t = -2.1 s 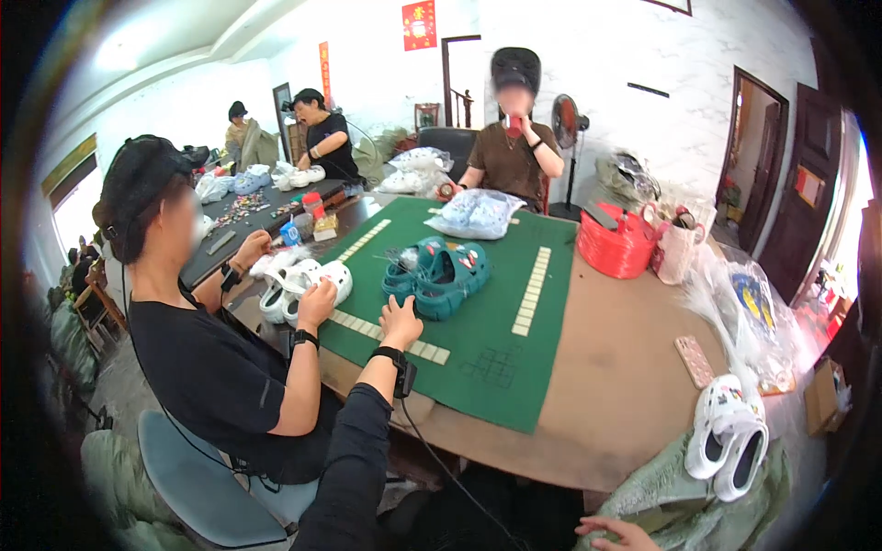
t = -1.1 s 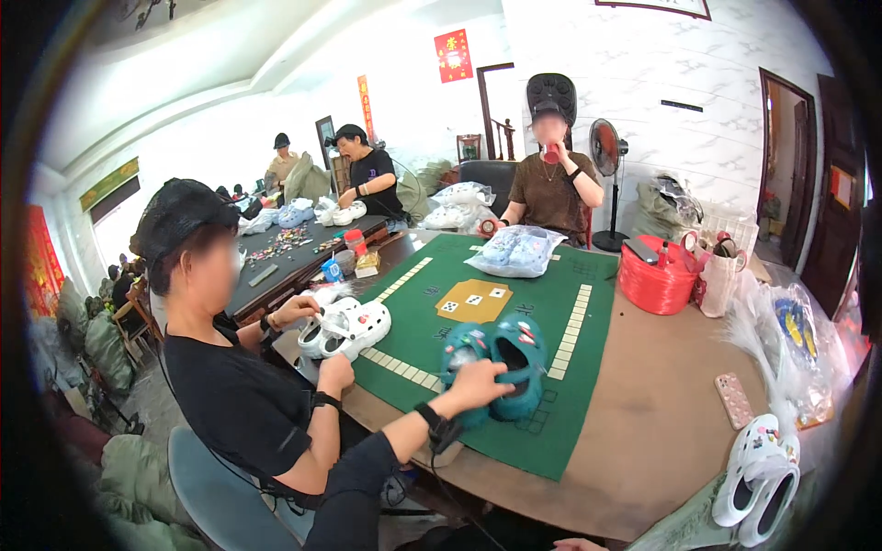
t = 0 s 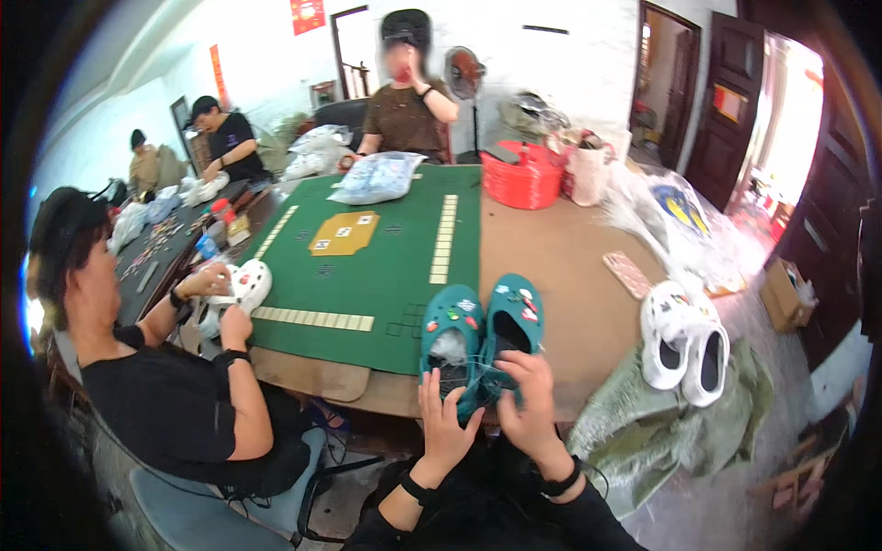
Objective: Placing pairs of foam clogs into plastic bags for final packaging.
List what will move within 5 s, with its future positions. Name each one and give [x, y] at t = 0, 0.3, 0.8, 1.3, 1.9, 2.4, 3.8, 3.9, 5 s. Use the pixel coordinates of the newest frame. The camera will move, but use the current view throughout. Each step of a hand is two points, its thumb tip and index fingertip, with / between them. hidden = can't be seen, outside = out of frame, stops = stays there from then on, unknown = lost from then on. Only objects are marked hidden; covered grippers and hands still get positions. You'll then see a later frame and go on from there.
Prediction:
pair of teal clogs: [482, 337] [494, 340] [492, 341] [515, 361] stops
clear plastic bag: [448, 347] [452, 348] [449, 350] [490, 357] [493, 368] [469, 390] [454, 330] [456, 331] [448, 327]
left hand: [479, 410]/[461, 386] [471, 427]/[468, 411] [474, 414]/[445, 380] [450, 413]/[401, 381] [359, 375]/[358, 365] [338, 379]/[346, 377] [417, 397]/[411, 370] [394, 388]/[395, 367] [423, 397]/[409, 379]
right hand: [503, 393]/[499, 363] [456, 366]/[458, 345] [459, 366]/[463, 364] [570, 382]/[574, 379] [622, 375]/[623, 374] [620, 366]/[605, 364] [519, 360]/[500, 341] [518, 360]/[499, 342] unknown

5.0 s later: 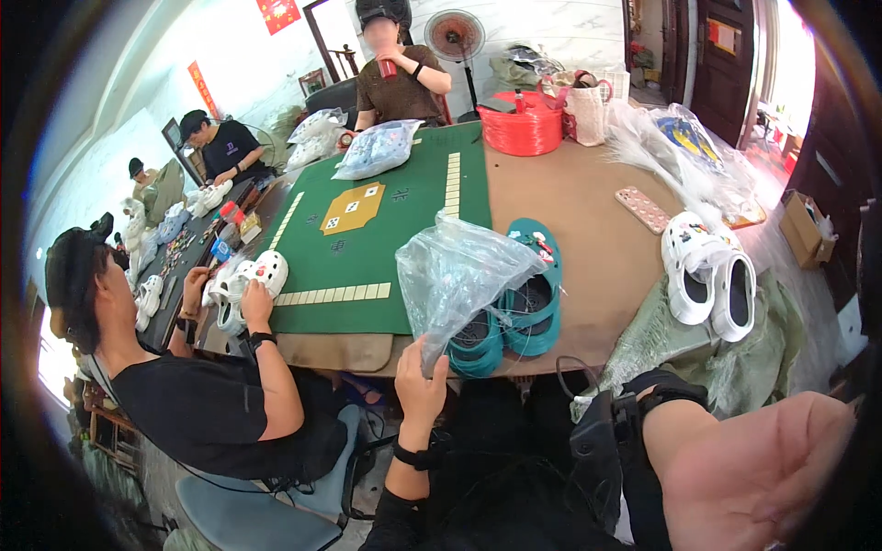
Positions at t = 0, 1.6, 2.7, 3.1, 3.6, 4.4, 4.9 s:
pair of teal clogs: [507, 303] [507, 303] [507, 303] [507, 303] [507, 303] [507, 303] [490, 290]
clear plastic bag: [458, 280] [461, 274] [455, 281] [461, 277] [464, 272] [376, 322] [369, 337]
left hand: [442, 355]/[426, 339] [447, 341]/[435, 323] [442, 347]/[434, 334] [448, 345]/[440, 333] [456, 330]/[452, 314] [326, 345]/[326, 333] [404, 364]/[385, 343]

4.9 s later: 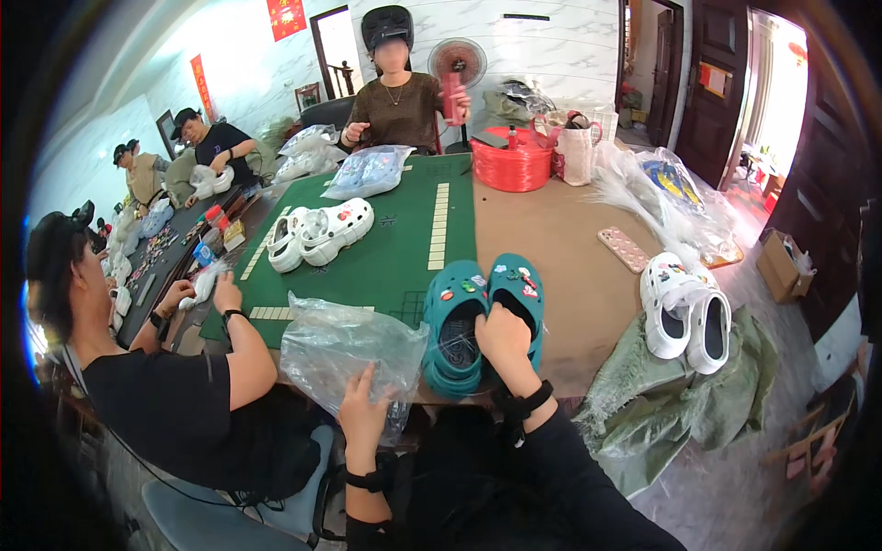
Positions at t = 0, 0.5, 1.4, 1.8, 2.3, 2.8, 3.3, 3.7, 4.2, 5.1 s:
pair of teal clogs: [482, 320] [528, 391] [516, 450] [545, 412] [540, 398] [542, 386] [536, 388] [543, 385] [537, 385] [543, 380]
clear plastic bag: [351, 358] [371, 348] [492, 317] [503, 298] [502, 293] [491, 295] stops
left hand: [385, 388]/[367, 365] [412, 367]/[407, 340] [440, 347]/[448, 321] [456, 358]/[468, 337] [456, 358]/[457, 352] [453, 371]/[455, 363] [442, 379]/[438, 372] [451, 390]/[449, 386] [442, 386]/[438, 384] [458, 381]/[460, 373]
right hand: [478, 316]/[495, 316] [568, 385]/[558, 364] [540, 440]/[532, 431] [559, 418]/[563, 407] [542, 403]/[551, 382] [535, 388]/[546, 370] [536, 392]/[544, 374] [540, 386]/[549, 369] [519, 391]/[533, 369] [497, 388]/[518, 366]

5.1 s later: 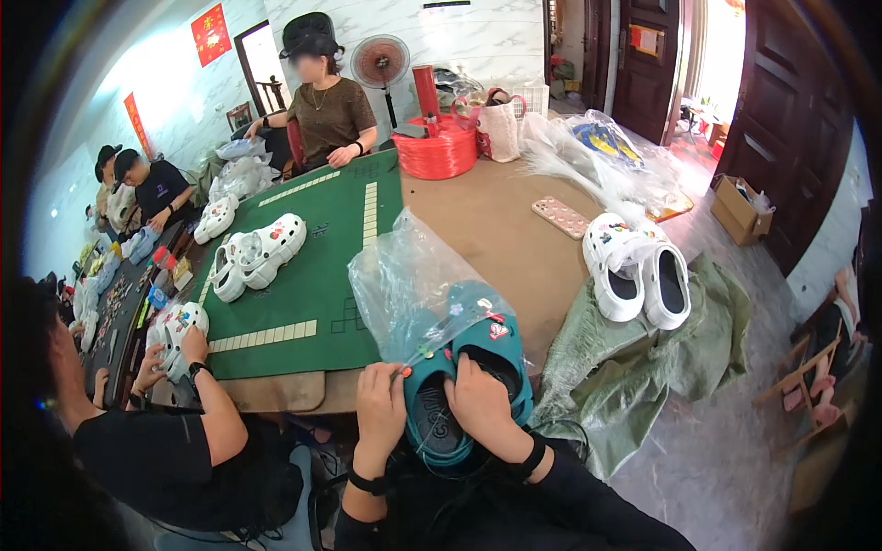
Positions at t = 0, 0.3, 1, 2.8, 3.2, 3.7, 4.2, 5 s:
pair of teal clogs: [466, 372] [459, 367] [461, 368] [454, 376] [459, 372] [462, 367] [468, 356] [469, 343]
clear plastic bag: [418, 289] [420, 291] [415, 296] [448, 290] [455, 291] [446, 286] [452, 280] [453, 274]
left hand: [405, 381]/[405, 372] [484, 449]/[467, 412] [493, 440]/[481, 411] [484, 451]/[461, 435] [490, 444]/[470, 421] [497, 437]/[484, 413] [506, 422]/[491, 397] [518, 409]/[496, 390]
right hand: [448, 380]/[465, 355] [443, 383]/[467, 364] [512, 334]/[507, 315] [520, 334]/[520, 333] [529, 343]/[529, 333] [518, 328]/[518, 321] [521, 338]/[522, 332] [503, 343]/[514, 343]

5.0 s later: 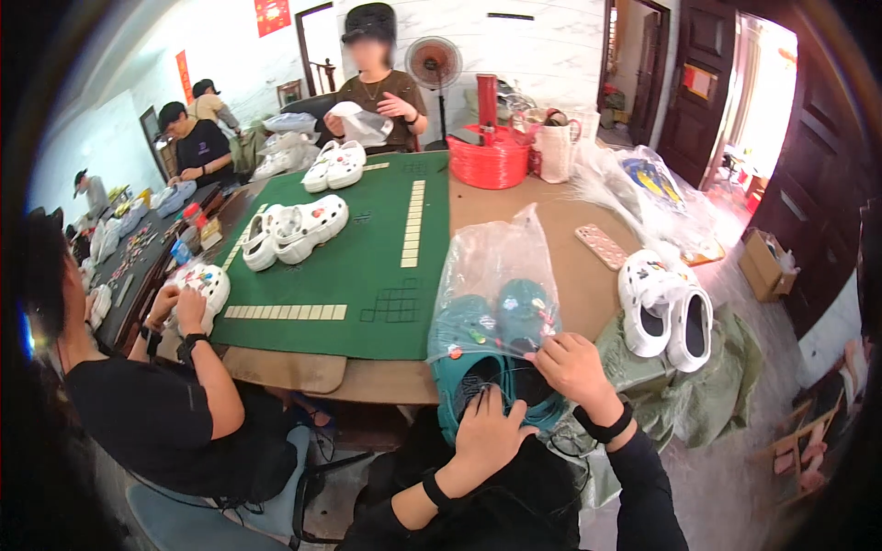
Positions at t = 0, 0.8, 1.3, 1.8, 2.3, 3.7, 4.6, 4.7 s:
pair of teal clogs: [499, 355] [501, 364] [503, 360] [520, 363] [517, 361] [499, 366] stops
clear plastic bag: [496, 285] [502, 290] [501, 290] [494, 295] [471, 299] [458, 299] stops
left hand: [534, 428]/[517, 405] [433, 370]/[427, 357] [426, 360]/[426, 360] [445, 364]/[445, 365] [461, 378]/[461, 375] [469, 369]/[464, 365] [479, 387]/[481, 380] [481, 387]/[482, 381]
right hand: [532, 361]/[544, 363] [553, 352]/[561, 355] [462, 459]/[456, 427] [521, 459]/[511, 424] [545, 449]/[534, 411] [519, 458]/[489, 442] [521, 456]/[496, 435] [521, 456]/[497, 434]

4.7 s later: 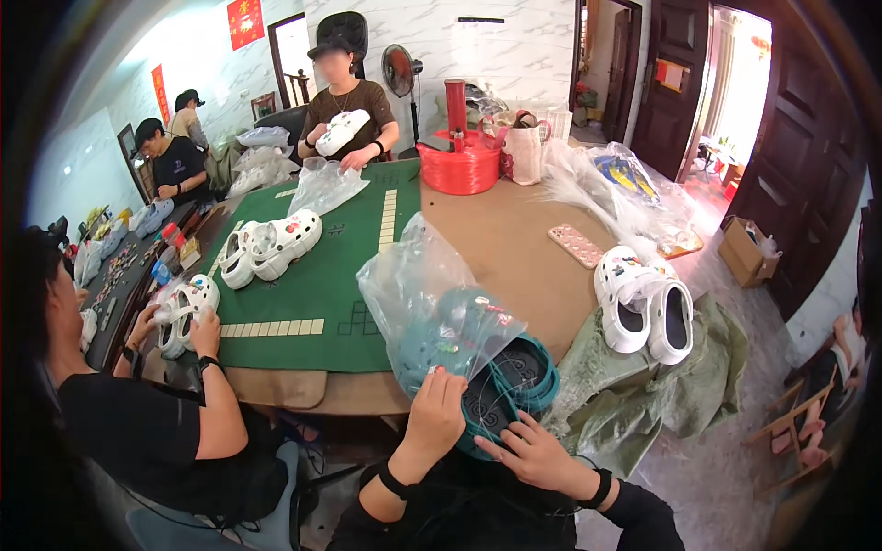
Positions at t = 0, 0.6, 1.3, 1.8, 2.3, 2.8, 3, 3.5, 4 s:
pair of teal clogs: [477, 368] [486, 357] [475, 352] [462, 364] [460, 382] [454, 379] [459, 377] [457, 379] [454, 384]
clear plastic bag: [434, 304] [440, 298] [420, 305] [411, 324] [394, 351] [381, 347] [386, 346] [386, 340] [394, 341]
left hand: [459, 391]/[459, 385] [434, 376]/[423, 364] [439, 383]/[442, 380] [421, 430]/[428, 424] [317, 323]/[313, 321] [281, 319]/[269, 319] [311, 339]/[310, 344] [298, 290]/[297, 292] [356, 241]/[350, 237]
right hand: [506, 456]/[479, 436] [512, 442]/[506, 407] [519, 437]/[502, 393] [498, 451]/[467, 437] [512, 461]/[487, 454] [499, 463]/[467, 453] [505, 461]/[472, 450] [508, 459]/[475, 454] [498, 470]/[464, 460]

